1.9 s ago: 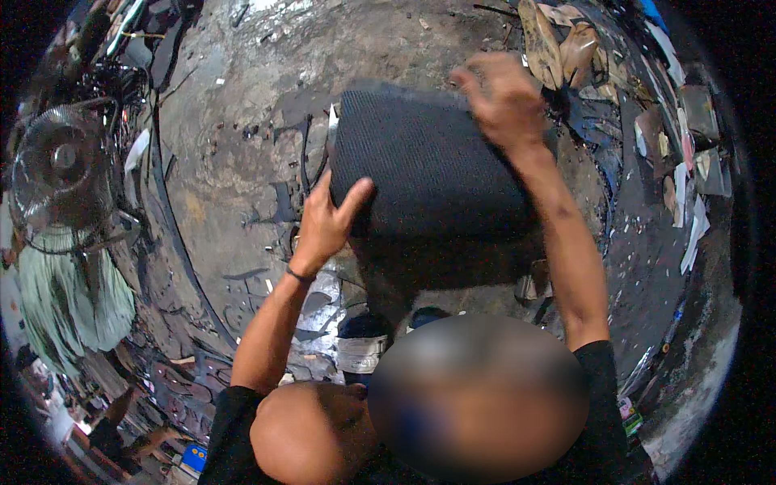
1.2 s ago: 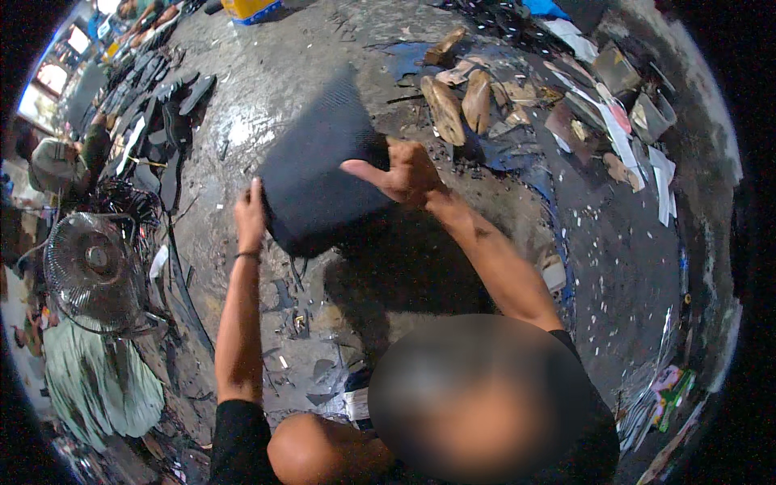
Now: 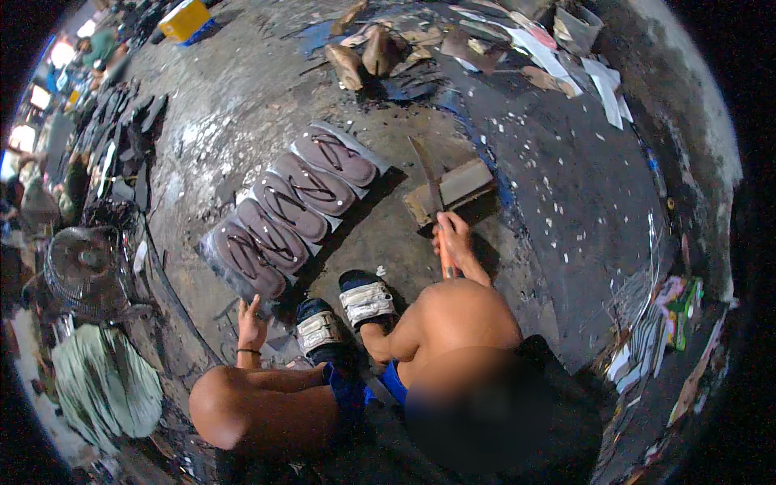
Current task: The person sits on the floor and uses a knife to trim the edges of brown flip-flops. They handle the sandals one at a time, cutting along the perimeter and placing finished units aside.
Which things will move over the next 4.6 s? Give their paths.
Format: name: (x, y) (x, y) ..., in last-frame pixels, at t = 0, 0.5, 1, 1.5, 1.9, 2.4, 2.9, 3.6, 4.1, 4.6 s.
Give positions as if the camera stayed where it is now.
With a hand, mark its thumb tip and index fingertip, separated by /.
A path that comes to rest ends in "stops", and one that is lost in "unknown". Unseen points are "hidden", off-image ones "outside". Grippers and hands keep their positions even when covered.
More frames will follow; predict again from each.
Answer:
rubber sheet with brown flip-flops: (295, 212) (292, 194) (316, 170) (321, 186) (315, 191) (314, 199) (326, 190) (296, 183) (310, 199) (323, 197)
long knife with orange handle: (435, 204) (477, 194) (510, 235) (332, 322) (308, 307) (253, 255) (195, 248) (373, 230) (347, 274) (341, 307)
left hand: (257, 302)/(250, 292) (259, 247)/(266, 246) (248, 232)/(258, 227) (269, 293)/(287, 309) (262, 296)/(280, 313) (250, 306)/(267, 327) (186, 340)/(201, 324) (292, 236)/(291, 225) (281, 265)/(289, 262) (256, 258)/(272, 261)
right hand: (440, 215)/(439, 222) (493, 213)/(501, 206) (500, 287)/(500, 272) (355, 361)/(359, 340) (327, 348)/(334, 323) (275, 292)/(276, 285) (226, 295)/(235, 289) (385, 311)/(382, 301) (365, 334)/(367, 323) (350, 336)/(361, 323)

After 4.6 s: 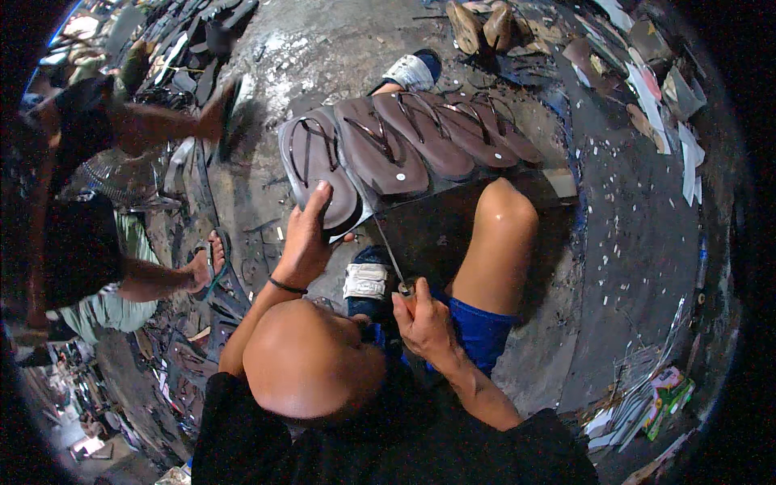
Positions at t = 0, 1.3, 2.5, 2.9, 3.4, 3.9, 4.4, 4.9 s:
rubber sheet with brown flip-flops: (418, 143) (439, 121) stops
long knife with orange handle: (395, 264) hidden (536, 192) (535, 201) (538, 215) (553, 194) (561, 182) (560, 196)
brown flip-flop: (319, 172) (335, 208) (246, 121) (297, 196) (320, 215) (319, 227) (310, 226) (317, 225)
left hand: (325, 184)/(339, 192) (331, 231)/(344, 232) (221, 152)/(239, 147) (273, 205)/(281, 209) (304, 253)/(306, 254) (305, 257)/(306, 250) (298, 261)/(297, 248) (321, 252)/(305, 244)
right hand: (396, 298)/(410, 287) (344, 163)/(354, 166) (531, 205)/(522, 207) (528, 218)/(520, 221) (535, 229)/(532, 232) (535, 228)/(549, 210) (547, 221)/(562, 204) (544, 233)/(562, 214)

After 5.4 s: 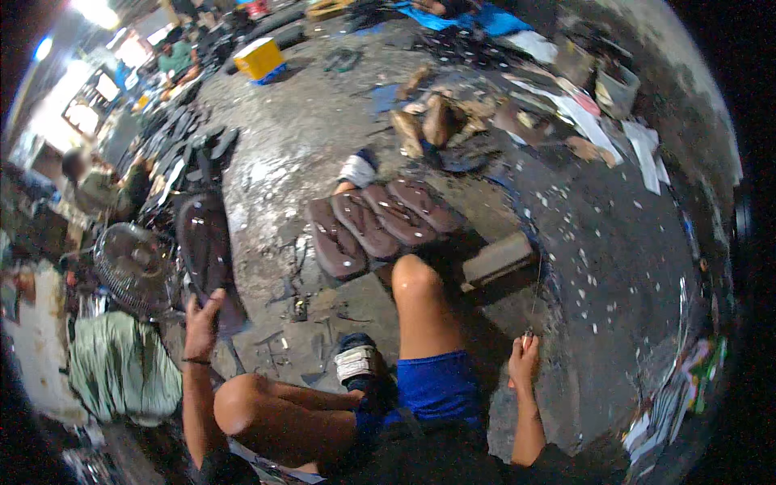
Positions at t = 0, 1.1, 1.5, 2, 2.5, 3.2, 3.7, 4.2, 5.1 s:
long knife with orange handle: (535, 303) hidden hidden hidden (576, 213) (359, 319) (381, 401) (351, 376) (335, 279)
brown flip-flop: (206, 257) (259, 292) (259, 292) (246, 286) (224, 232) (331, 339) (317, 363) (323, 365) (363, 392)
left hand: (217, 293)/(211, 287) (334, 440)/(313, 440) (285, 368)/(263, 367) (255, 303)/(263, 303) (246, 296)/(247, 291) (355, 367)/(355, 364) (328, 397)/(334, 382) (334, 397)/(338, 384) (327, 389)/(320, 374)
right hand: (518, 337)/(535, 328) (569, 349)/(577, 344) (560, 347)/(565, 344) (555, 339)/(559, 335) (537, 263)/(512, 268) (385, 396)/(394, 383) (451, 418)/(440, 402) (408, 400)/(399, 384) (358, 352)/(371, 341)

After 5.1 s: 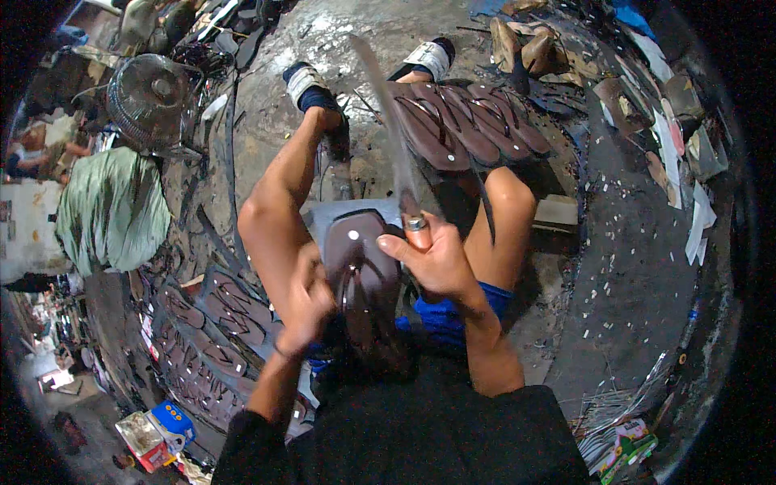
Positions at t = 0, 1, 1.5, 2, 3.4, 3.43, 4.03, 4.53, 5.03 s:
long knife with orange handle: (394, 145) (338, 225) (434, 228) (388, 354) (425, 310) (426, 310) (367, 262) (338, 221) (339, 162)
brown flip-flop: (366, 285) (330, 294) (275, 271) (340, 351) (341, 238) (340, 239) (339, 272) (330, 279) (347, 298)
left hand: (327, 267)/(325, 247) (293, 237)/(289, 215) (266, 235)/(249, 195) (335, 357)/(325, 308) (351, 265)/(349, 253) (351, 268)/(349, 257) (341, 301)/(356, 295) (323, 320)/(334, 309) (322, 303)/(327, 251)
right hand: (386, 240)/(403, 232) (404, 294)/(410, 269) (463, 283)/(464, 261) (469, 387)/(469, 363) (459, 370)/(465, 354) (460, 369)/(466, 352) (423, 330)/(414, 289) (382, 272)/(380, 251) (368, 257)/(373, 219)

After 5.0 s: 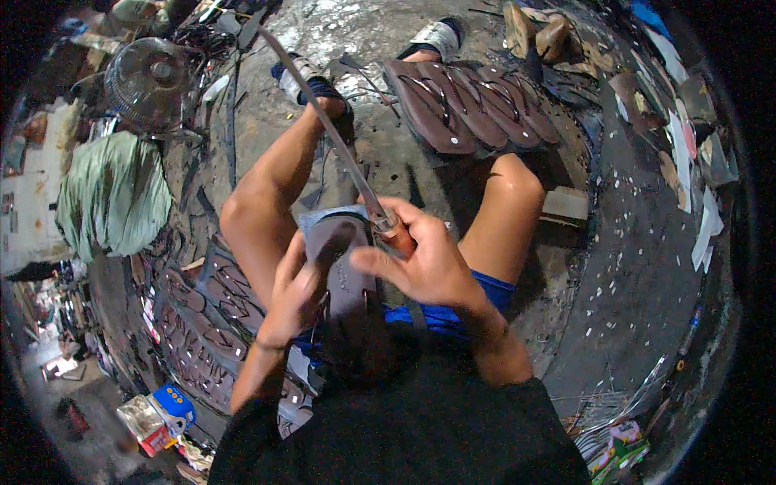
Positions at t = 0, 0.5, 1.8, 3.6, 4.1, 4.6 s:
rubber sheet with brown flip-flops: (470, 109) (470, 109) (470, 109) (470, 109) (474, 112) (479, 126)
long knife with orange handle: (339, 145) (378, 312) (387, 151) (448, 266) (509, 201) (454, 193)
brown flip-flop: (346, 291) (325, 316) (314, 235) (318, 165) (355, 13) (355, 13)
left hand: (318, 297)/(325, 241) (284, 264)/(295, 249) (371, 382)/(378, 322) (334, 164)/(348, 158) (425, 133)/(430, 136) (399, 141)/(402, 146)
right hand: (368, 250)/(375, 207) (429, 355)/(434, 334) (436, 282)/(430, 223) (439, 288)/(442, 264) (476, 278)/(477, 265) (447, 268)/(460, 260)

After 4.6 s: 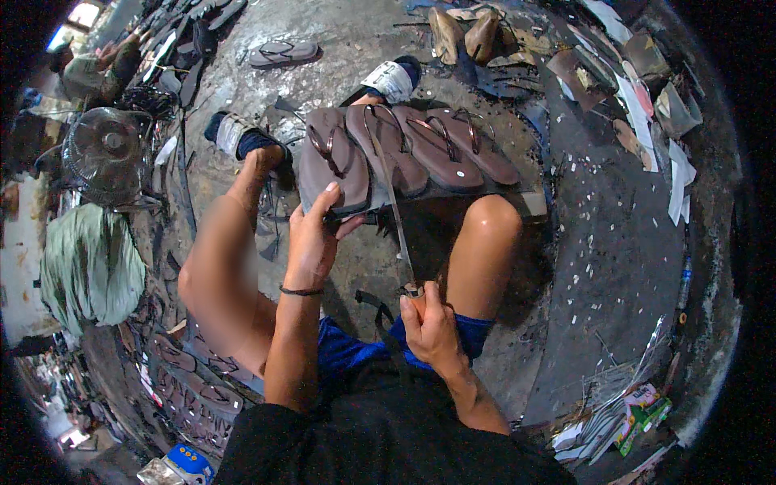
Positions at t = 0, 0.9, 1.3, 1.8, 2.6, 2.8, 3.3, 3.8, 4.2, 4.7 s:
rubber sheet with brown flip-flops: (410, 152) (425, 156) (430, 152) (441, 160) (422, 152) stops
long knife with orange handle: (398, 224) (388, 215) hidden hidden (406, 327) (338, 340) (299, 287) (335, 360) (331, 372) (282, 363)
brown flip-flop: (332, 164) (344, 186) (340, 186) (346, 191) (243, 361) (282, 359) (300, 349) (268, 378) (299, 397) (318, 413)
left hand: (330, 187)/(337, 189) (344, 227)/(352, 222) (344, 224)/(351, 219) (345, 234)/(356, 228) (164, 322)/(185, 305) (210, 311)/(227, 291) (256, 303)/(248, 277) (253, 360)/(249, 318) (304, 389)/(301, 358) (333, 416)/(333, 377)
right hand: (404, 299)/(417, 288) (400, 263)/(406, 261) (372, 222)/(385, 225) (330, 178)/(349, 188) (408, 343)/(406, 320) (402, 386)/(401, 366) (374, 342)/(372, 317) (415, 392)/(412, 371) (419, 404)/(416, 383) (372, 387)/(353, 360)

